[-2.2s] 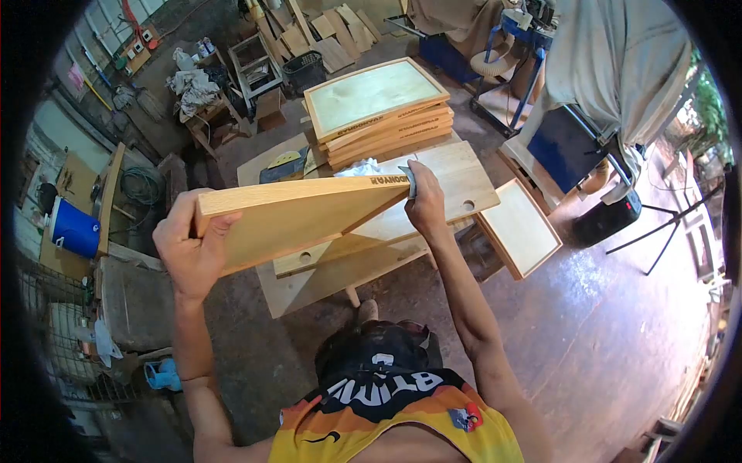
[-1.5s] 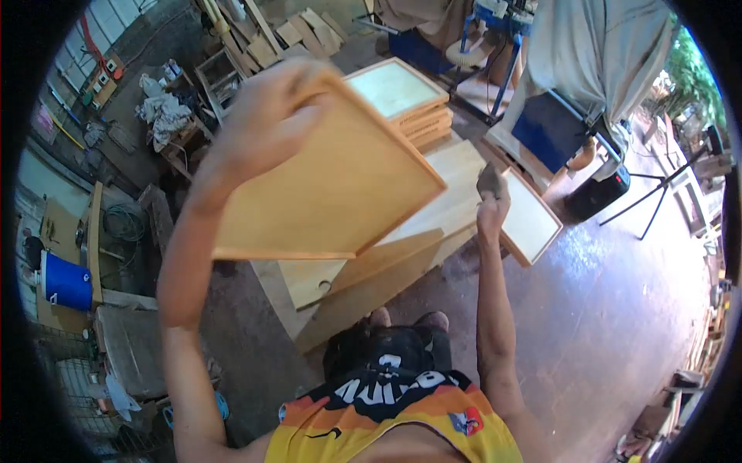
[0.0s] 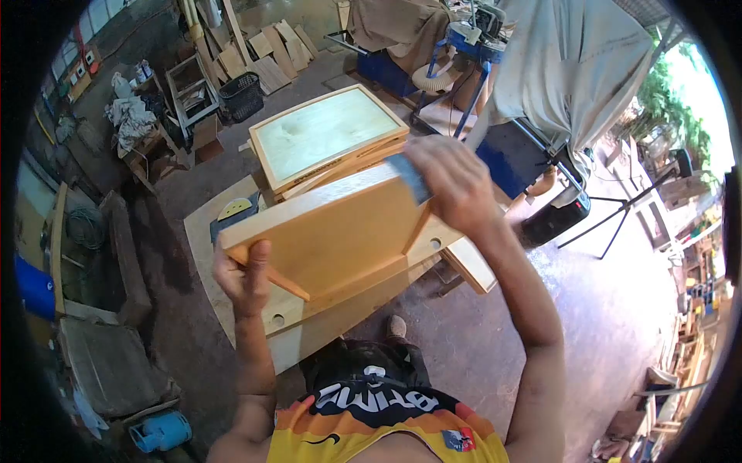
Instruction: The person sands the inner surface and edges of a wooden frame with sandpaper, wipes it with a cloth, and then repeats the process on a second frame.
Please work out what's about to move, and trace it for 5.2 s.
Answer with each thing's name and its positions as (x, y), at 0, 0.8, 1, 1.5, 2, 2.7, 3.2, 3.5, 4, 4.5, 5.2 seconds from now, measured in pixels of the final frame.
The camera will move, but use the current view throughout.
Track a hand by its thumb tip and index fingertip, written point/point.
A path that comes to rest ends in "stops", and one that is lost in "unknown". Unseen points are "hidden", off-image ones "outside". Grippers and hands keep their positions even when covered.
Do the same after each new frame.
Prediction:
wooden framed panel: (336, 237) (349, 250) (333, 252) (310, 260) (301, 247) (265, 280) (268, 280) (291, 256) (282, 347) (286, 344) (275, 357)
gray-blue sandpaper piece: (412, 178) (422, 186) (420, 191) (191, 303) (485, 184) (332, 203) (344, 217) (433, 206) (283, 408) (225, 362) (260, 277)
left hand: (261, 242)/(253, 228) (407, 201)/(391, 192) (308, 261)/(290, 246) (225, 289)/(221, 280) (200, 267)/(191, 257) (195, 294)/(179, 281) (232, 301)/(220, 285) (206, 289)/(189, 263) (272, 425)/(271, 408) (258, 401)/(270, 391) (237, 403)/(250, 394)
right hand: (428, 169)/(416, 140) (441, 189)/(429, 161) (437, 191)/(421, 167) (203, 310)/(180, 284) (495, 193)/(496, 175) (354, 201)/(325, 165) (363, 205)/(333, 179) (446, 198)/(421, 168) (305, 411)/(270, 408) (237, 368)/(213, 363) (270, 284)/(256, 266)

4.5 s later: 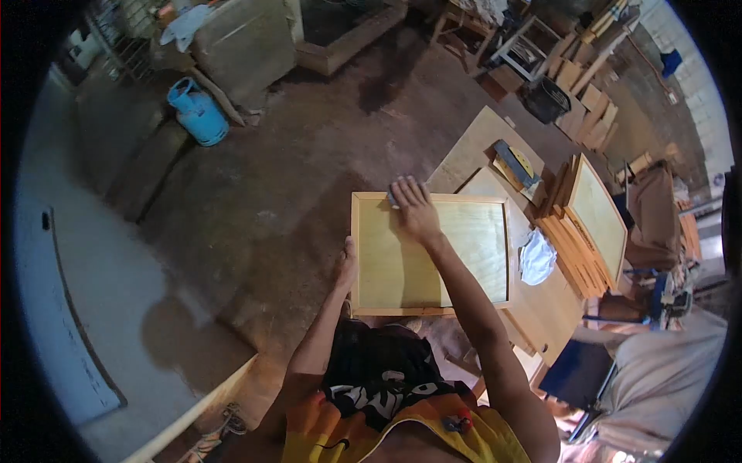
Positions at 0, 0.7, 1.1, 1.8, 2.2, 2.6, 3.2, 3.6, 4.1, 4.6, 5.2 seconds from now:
wooden framed panel: (431, 255) (420, 250) (422, 255) (449, 279) (434, 285) (453, 261) (471, 253) (456, 256) (478, 258) (472, 255) (478, 247)
gray-blue sandpaper piece: (399, 197) (497, 215) (498, 301) (392, 340) (370, 284) (365, 206) (406, 187) (518, 211) (481, 193) (473, 186) (452, 281)
left hand: (348, 239)/(356, 246) (349, 219)/(355, 228) (343, 235)/(351, 238) (370, 250)/(394, 245) (339, 255)/(384, 255) (372, 246)/(361, 224) (411, 253)/(397, 225) (391, 247)/(385, 234) (416, 315)/(426, 309) (407, 286)/(410, 270) (403, 275)/(405, 263)
right hand: (396, 211)/(393, 183) (494, 227)/(506, 209) (493, 312)/(504, 291) (376, 357)/(386, 331) (369, 313)/(364, 278) (371, 228)/(360, 200) (399, 205)/(392, 179) (516, 219)/(521, 204) (478, 205)/(480, 190) (465, 195)/(467, 175) (457, 297)/(451, 275)

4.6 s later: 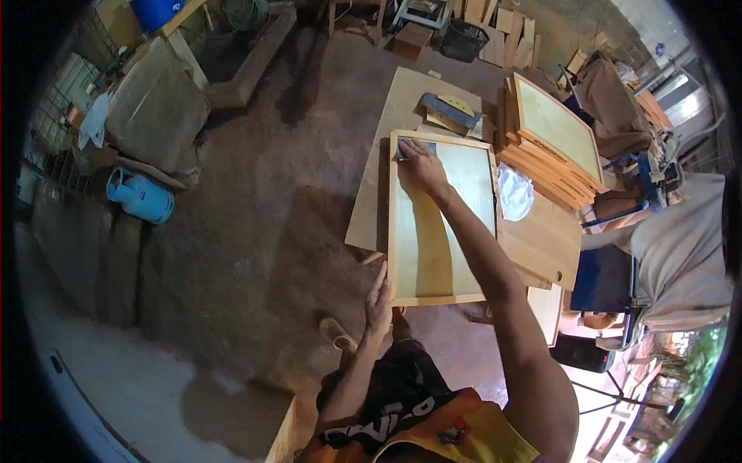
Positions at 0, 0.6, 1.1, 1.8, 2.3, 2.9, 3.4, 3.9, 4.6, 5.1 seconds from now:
gray-blue sandpaper piece: (414, 150) (431, 256) (435, 240) (443, 293) (471, 181) (471, 160) (473, 209) (433, 152) (457, 146) (461, 162)
left hand: (388, 280)/(386, 262) (379, 271)/(377, 257) (379, 264)/(372, 255) (373, 256)/(367, 247) (366, 254)/(360, 244) (367, 257)/(362, 247) (368, 257)/(368, 248) (367, 253)/(366, 247) (362, 283)/(382, 261) (371, 287)/(389, 264)
right hand: (409, 163)/(402, 142) (443, 269)/(426, 251) (433, 257)/(423, 237) (447, 302)/(435, 289) (468, 194)/(466, 179) (470, 169)/(469, 155) (476, 224)/(477, 205) (433, 160)/(436, 149) (447, 154)/(447, 141) (455, 170)/(455, 164)

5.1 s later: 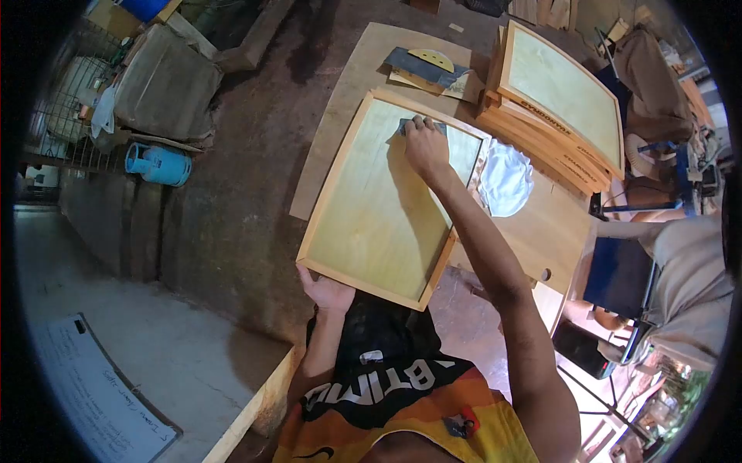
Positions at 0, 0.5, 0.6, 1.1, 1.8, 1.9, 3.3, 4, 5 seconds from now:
wooden framed panel: (392, 199) (383, 195) (377, 198) (326, 168) (407, 233) (403, 232) (391, 220) (392, 217) (380, 216)
gray-blue sandpaper piece: (420, 127) (369, 259) (421, 167) (527, 252) (453, 316) (446, 321) (367, 147) (397, 142) (422, 177)
left hand: (297, 263)/(325, 240) (290, 258)/(317, 239) (287, 260)/(313, 237) (206, 184)/(227, 173) (428, 149)/(430, 126) (306, 234)/(287, 210) (307, 280)/(322, 275) (304, 278)/(319, 274) (288, 267)/(301, 267)
right hand: (411, 137)/(414, 129) (370, 273)/(361, 253) (423, 175)/(419, 163) (506, 242)/(517, 222) (475, 324)/(469, 301) (465, 332)/(461, 306) (367, 155)/(367, 142) (386, 150)/(391, 129) (432, 192)/(427, 170)

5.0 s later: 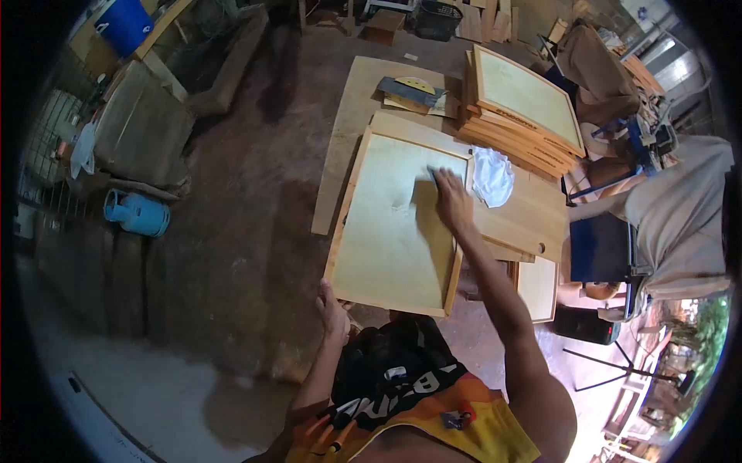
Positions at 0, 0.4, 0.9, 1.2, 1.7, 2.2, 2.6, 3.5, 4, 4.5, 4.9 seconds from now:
wooden framed panel: (399, 220) (403, 224) (408, 221) (409, 223) (404, 213) (370, 167) (299, 206) (253, 183) outside (289, 407) hidden
gray-blue sandpaper piece: (438, 175) (417, 253) (373, 287) (395, 156) (518, 215) stops
white cloth: (492, 177) (492, 177) (492, 177) (492, 177) (492, 177) (445, 100) (488, 8) (598, 117) (579, 334) (543, 360) (332, 324)
left hand: (321, 280)/(328, 283) (328, 285)/(333, 282) (335, 289)/(343, 284) (335, 290)/(346, 285) (336, 273)/(338, 261) (305, 228)/(283, 202) (187, 364)/(125, 349) (121, 282)/(102, 226) outside/(130, 428) (138, 446)/(119, 393) unknown
right hand: (444, 189)/(437, 171) (432, 257)/(419, 240) (383, 306)/(371, 285) (383, 166)/(387, 152) (521, 200)/(532, 193) (454, 141)/(448, 102) (511, 43)/(486, 23) (621, 138)/(580, 104) (539, 378)/(564, 357) (551, 398)/(556, 362) (333, 345)/(337, 318)

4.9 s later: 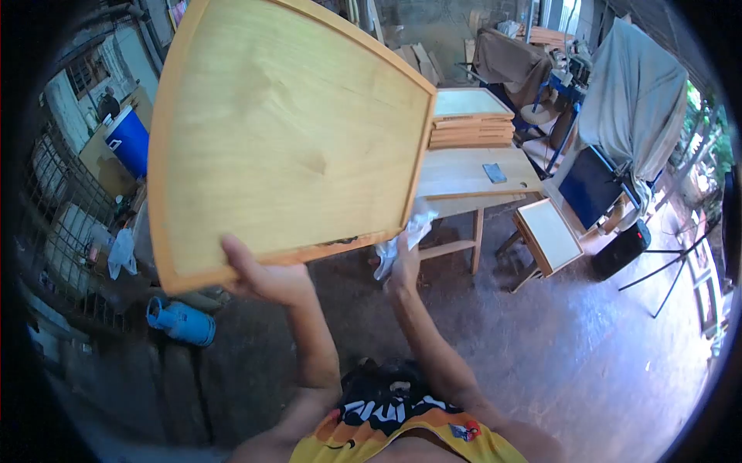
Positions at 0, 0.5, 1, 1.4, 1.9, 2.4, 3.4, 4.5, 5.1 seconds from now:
wooden framed panel: (290, 139) (277, 201) (298, 184) (289, 190) (425, 119) (471, 110) (553, 100) (564, 213) (556, 161)
white cloth: (406, 235) (431, 158) (225, 233) (315, 167) (438, 172) (536, 132) (460, 157) stops
left hand: (222, 240)/(207, 230) (213, 300)/(227, 277) (206, 250)/(220, 234) (209, 232)/(232, 215) (334, 144)/(341, 130) (396, 93)/(383, 88) (519, 48)/(525, 48) (556, 186)/(554, 189) (427, 105)/(419, 108)
right hand: (412, 228)/(407, 217) (407, 161)/(402, 153) (221, 254)/(204, 233) (288, 180)/(272, 166) (437, 164)/(463, 149) (536, 127)/(552, 121) (578, 139)/(580, 138) (580, 240)/(583, 244) (500, 99)/(506, 107)

